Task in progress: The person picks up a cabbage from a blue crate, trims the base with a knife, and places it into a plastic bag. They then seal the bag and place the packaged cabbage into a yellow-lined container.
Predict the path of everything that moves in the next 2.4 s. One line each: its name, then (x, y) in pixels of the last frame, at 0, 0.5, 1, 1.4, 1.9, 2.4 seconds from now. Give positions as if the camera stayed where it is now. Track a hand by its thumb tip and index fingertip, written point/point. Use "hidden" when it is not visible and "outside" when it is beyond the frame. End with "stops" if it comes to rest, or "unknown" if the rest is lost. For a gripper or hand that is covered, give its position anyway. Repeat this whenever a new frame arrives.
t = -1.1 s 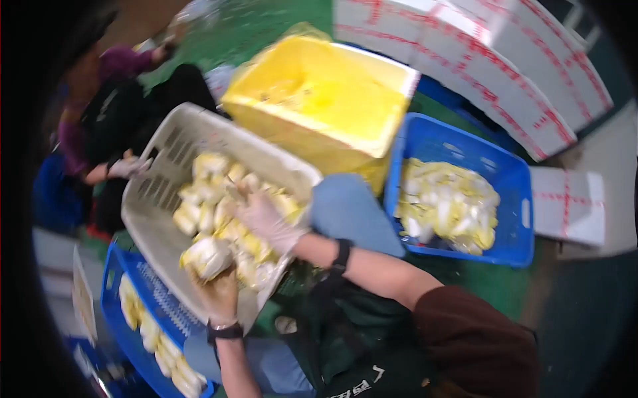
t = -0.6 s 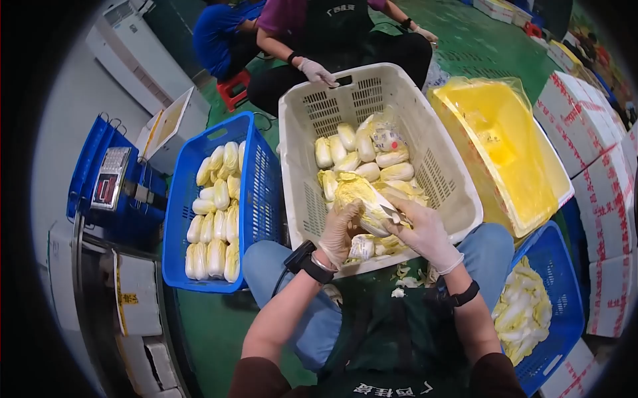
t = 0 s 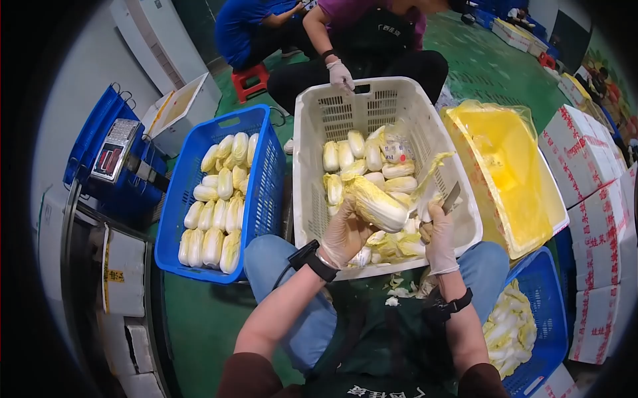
pale yellow napa cabbage: (379, 204) (359, 197) (363, 199) (361, 203) (377, 204) (196, 182)
small trimming knife: (448, 203) (556, 237) (390, 214) (426, 197) (428, 207) (431, 215)
outer cabbage leaf: (430, 181) (595, 324) hidden hidden hidden hidden
left hand: (354, 200)/(372, 189) (347, 194)/(360, 180) (356, 204)/(370, 190) (349, 218)/(361, 182) (385, 229)/(371, 184) (200, 186)/(194, 166)
right hand: (431, 201)/(428, 204) (572, 245)/(586, 223) (395, 220)/(406, 185) (434, 201)/(423, 190) (404, 218)/(401, 224) (421, 201)/(411, 200)

